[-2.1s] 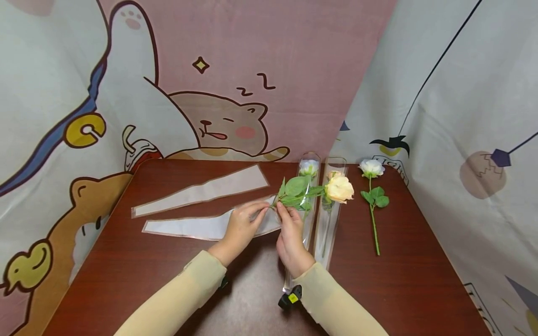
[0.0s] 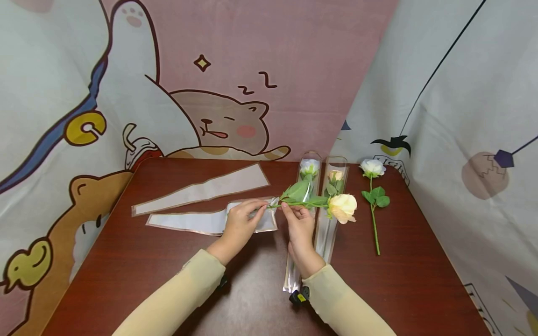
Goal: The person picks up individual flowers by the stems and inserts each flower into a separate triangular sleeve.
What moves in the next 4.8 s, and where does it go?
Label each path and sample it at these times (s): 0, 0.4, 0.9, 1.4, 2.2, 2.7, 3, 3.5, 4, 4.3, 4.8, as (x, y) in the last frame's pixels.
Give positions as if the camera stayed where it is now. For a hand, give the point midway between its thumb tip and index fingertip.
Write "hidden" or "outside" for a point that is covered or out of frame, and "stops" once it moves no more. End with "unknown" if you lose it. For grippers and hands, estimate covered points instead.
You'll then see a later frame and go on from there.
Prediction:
peach rose with green stem: (304, 203) (296, 204) (294, 202) (289, 205) (288, 206) stops

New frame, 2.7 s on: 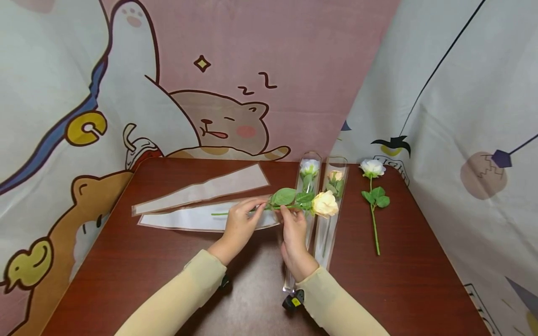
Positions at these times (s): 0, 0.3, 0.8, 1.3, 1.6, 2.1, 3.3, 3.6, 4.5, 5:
peach rose with green stem: (286, 205) (286, 205) (288, 203) (284, 205) (285, 205) (284, 206) (281, 206) (281, 206) (281, 206) (269, 210)
right hand: (287, 207) (288, 208) (289, 208) (285, 210) (286, 209) (286, 210) (284, 211) (289, 204) (296, 201) (291, 205)

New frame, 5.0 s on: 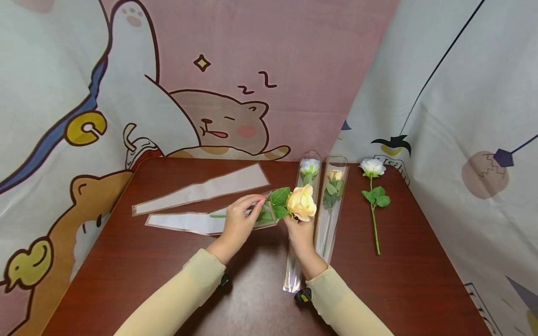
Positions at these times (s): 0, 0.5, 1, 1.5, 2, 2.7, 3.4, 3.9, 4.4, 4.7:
peach rose with green stem: (269, 210) (269, 210) (267, 210) (266, 208) (265, 208) (254, 208) (245, 208) (228, 207) stops
clear triangular flower sleeve: (213, 222) (213, 222) (212, 218) (211, 219) (209, 221) (211, 217) (210, 216) (214, 208) (218, 206) (219, 206)
right hand: (291, 205) (289, 205) (292, 203) (298, 206) (308, 197) (286, 211) (281, 213) (272, 217) (269, 214) (268, 214)

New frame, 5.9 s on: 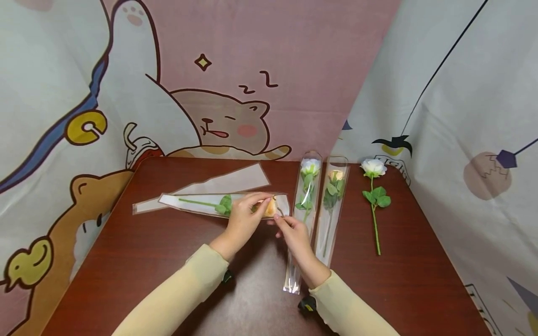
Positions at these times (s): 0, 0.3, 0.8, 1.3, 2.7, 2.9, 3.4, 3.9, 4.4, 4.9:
peach rose with green stem: (228, 205) (227, 203) (246, 202) (264, 200) (285, 197) (284, 200) stops
clear triangular flower sleeve: (223, 205) (222, 205) (239, 205) (258, 205) (282, 219) (281, 222) stops
left hand: (273, 198) (268, 191) (235, 190) (245, 202) (277, 207) (276, 210) (277, 215) (277, 214) (236, 191) (222, 190)
right hand: (275, 219) (281, 212) (300, 199) (318, 184) (298, 198) (297, 201) (298, 206) (300, 205) (292, 190) (273, 172)

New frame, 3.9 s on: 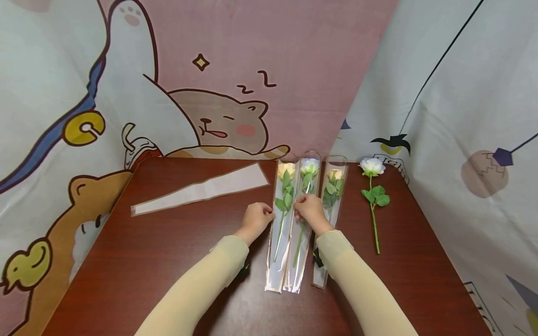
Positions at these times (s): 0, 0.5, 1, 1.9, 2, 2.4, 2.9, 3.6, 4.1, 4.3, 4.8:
clear triangular flower sleeve: (203, 189) (203, 189) (203, 190) (200, 196) (201, 196) (201, 196) (200, 196) (201, 196) (200, 198) (201, 198) (202, 202)
left hand: (276, 213) (235, 191) (221, 190) (221, 197) (221, 197) (222, 198) (222, 198) (222, 198) (228, 196) (246, 195) (256, 202)
right hand: (299, 205) (291, 190) (272, 171) (270, 188) (270, 189) (268, 190) (260, 188) (259, 188) (261, 190) (262, 191) (262, 198)

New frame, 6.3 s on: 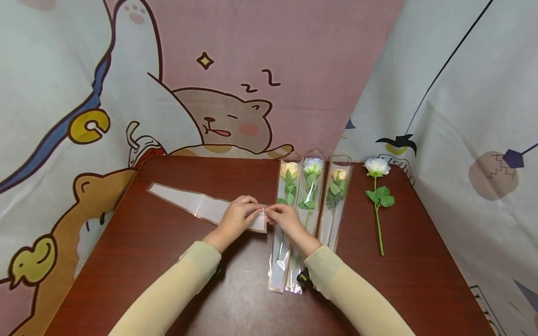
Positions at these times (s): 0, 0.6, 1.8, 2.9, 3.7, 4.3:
white rose with green stem: (377, 201) (377, 201) (377, 201) (376, 201) (375, 198) (396, 191)
right hand: (268, 211) (265, 210) (275, 218) (388, 215) (380, 217) (358, 192)

